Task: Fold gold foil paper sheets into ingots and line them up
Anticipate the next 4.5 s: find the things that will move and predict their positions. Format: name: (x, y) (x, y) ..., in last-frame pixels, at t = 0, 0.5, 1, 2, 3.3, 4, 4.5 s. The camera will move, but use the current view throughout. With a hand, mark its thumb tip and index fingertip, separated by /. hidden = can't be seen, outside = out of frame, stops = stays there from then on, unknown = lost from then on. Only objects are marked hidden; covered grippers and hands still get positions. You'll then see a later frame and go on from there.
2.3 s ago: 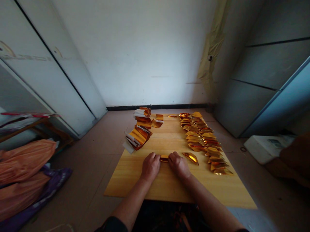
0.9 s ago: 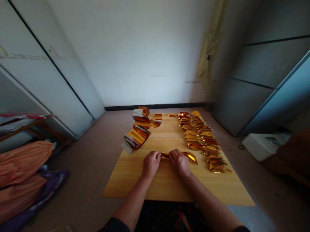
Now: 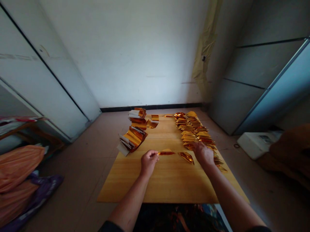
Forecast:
folded gold foil ingot: (166, 152) (171, 148) (170, 147) (176, 143) (184, 145) (188, 146) (189, 144)
left hand: (158, 154)/(158, 153) (163, 149)/(163, 149) (163, 149)/(162, 149) (166, 145)/(168, 144) (176, 148)/(177, 143) (171, 149)/(173, 143) (168, 151)/(171, 147)
right hand: (196, 147)/(193, 146) (193, 149)/(192, 147) (191, 151)/(189, 149) (188, 147)/(186, 145) (191, 147)/(191, 151) (195, 149)/(194, 153) (195, 147)/(194, 149)

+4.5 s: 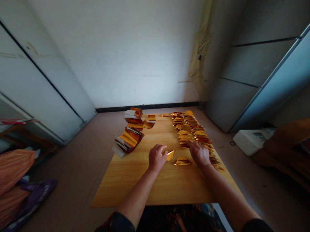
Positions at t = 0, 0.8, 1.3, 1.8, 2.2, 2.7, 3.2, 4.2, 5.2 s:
folded gold foil ingot: (170, 155) (169, 156) (169, 155) (164, 156) (164, 158) (166, 156) (163, 157) (160, 155) (158, 156)
left hand: (164, 151)/(167, 147) (166, 159)/(167, 155) (162, 155)/(165, 155) (162, 158)/(164, 156) (162, 156)/(164, 157) (164, 156)/(164, 157) (159, 160)/(163, 151) (156, 157)/(157, 150) (155, 157)/(157, 151)
right hand: (191, 146)/(191, 148) (182, 152)/(178, 151) (169, 158)/(167, 151) (168, 155)/(166, 152) (169, 156)/(166, 151) (169, 155)/(170, 153) (168, 154)/(170, 153) (165, 156)/(164, 153) (161, 155)/(163, 157)

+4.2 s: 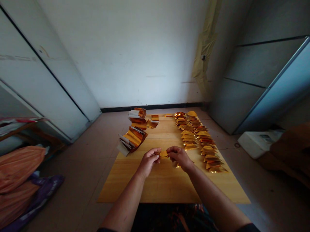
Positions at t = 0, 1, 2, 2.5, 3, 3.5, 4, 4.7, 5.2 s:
left hand: (159, 156)/(161, 149) (158, 156)/(160, 150) (158, 153)/(158, 152) (158, 152)/(157, 152) (159, 152)/(158, 149) (156, 149)/(156, 146) (157, 150)/(156, 146) (160, 151)/(159, 145) (160, 152)/(160, 147)
right hand: (168, 155)/(168, 152) (164, 154)/(166, 156) (168, 153)/(167, 153) (166, 151)/(168, 151) (168, 150)/(168, 147) (168, 150)/(166, 150) (168, 151)/(167, 149) (171, 149)/(169, 150) (175, 147)/(172, 147)

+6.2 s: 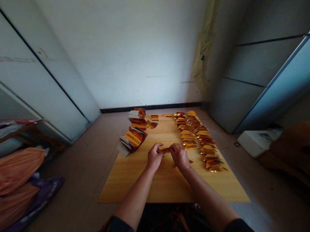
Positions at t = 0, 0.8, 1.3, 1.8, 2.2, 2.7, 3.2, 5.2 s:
folded gold foil ingot: (188, 161) (188, 161) (188, 161) (188, 161) (183, 162) (183, 163) (193, 157) (193, 157)
folded gold foil ingot: (165, 150) (188, 152) (191, 152) (191, 153) (191, 153) (191, 153) (191, 153) hidden
left hand: (165, 151)/(163, 145) (169, 159)/(166, 146) (165, 159)/(165, 150) (172, 166)/(173, 158) (178, 165)/(179, 163) (177, 165)/(180, 166) (180, 169)/(181, 167) (137, 140)/(139, 141)
right hand: (172, 147)/(171, 151) (194, 151)/(195, 153) (200, 151)/(199, 153) (199, 155)/(195, 153) (191, 165)/(187, 163) (189, 165)/(188, 166) (202, 159)/(201, 162) (165, 151)/(164, 152)

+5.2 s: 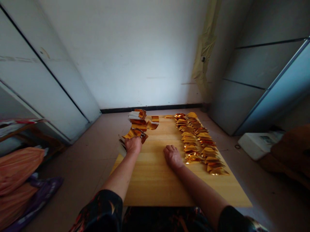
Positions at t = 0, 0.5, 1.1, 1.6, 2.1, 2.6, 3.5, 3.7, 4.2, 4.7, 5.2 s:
gold foil sheet with white back: hidden hidden (154, 145) (160, 159) (162, 156) (161, 151) (159, 153) (160, 153) (160, 152) (159, 149) (160, 149)
left hand: (138, 141)/(139, 143) (137, 133)/(136, 136) (145, 141)/(148, 139) (154, 154)/(152, 144) (164, 170)/(165, 164) (156, 149)/(157, 145) (152, 155)/(154, 144) (152, 155)/(155, 146) (155, 154)/(157, 154) (154, 154)/(157, 152) (154, 153)/(158, 149)
right hand: (166, 153)/(164, 154) (166, 153)/(164, 154) (165, 150)/(165, 139) (170, 157)/(168, 157) (170, 163)/(167, 158) (168, 147)/(167, 149) (164, 145)/(165, 146) (165, 145)/(166, 145) (163, 145)/(166, 145) (158, 158)/(156, 153) (160, 162)/(157, 154)

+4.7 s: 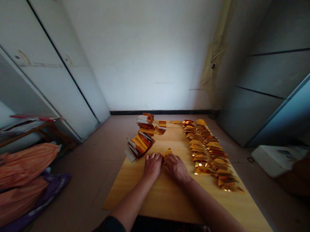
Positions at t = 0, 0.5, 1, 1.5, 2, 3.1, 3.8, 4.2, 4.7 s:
gold foil sheet with white back: (166, 155) (167, 156) (168, 155) (169, 158) (168, 160) (168, 168) (170, 170) (171, 170) (171, 178)
left hand: (161, 160)/(164, 159) (161, 159)/(165, 155) (162, 159)/(165, 151) (162, 157)/(163, 156) (163, 160)/(164, 157) (161, 165)/(164, 158) (162, 166)/(164, 158) (164, 166)/(164, 157) (164, 173)/(164, 163)
right hand: (165, 165)/(163, 159) (166, 169)/(164, 161) (167, 169)/(165, 162) (169, 165)/(167, 164) (172, 158)/(171, 153) (175, 166)/(173, 163) (176, 166)/(174, 164) (177, 167)/(175, 166) (178, 174)/(175, 172)

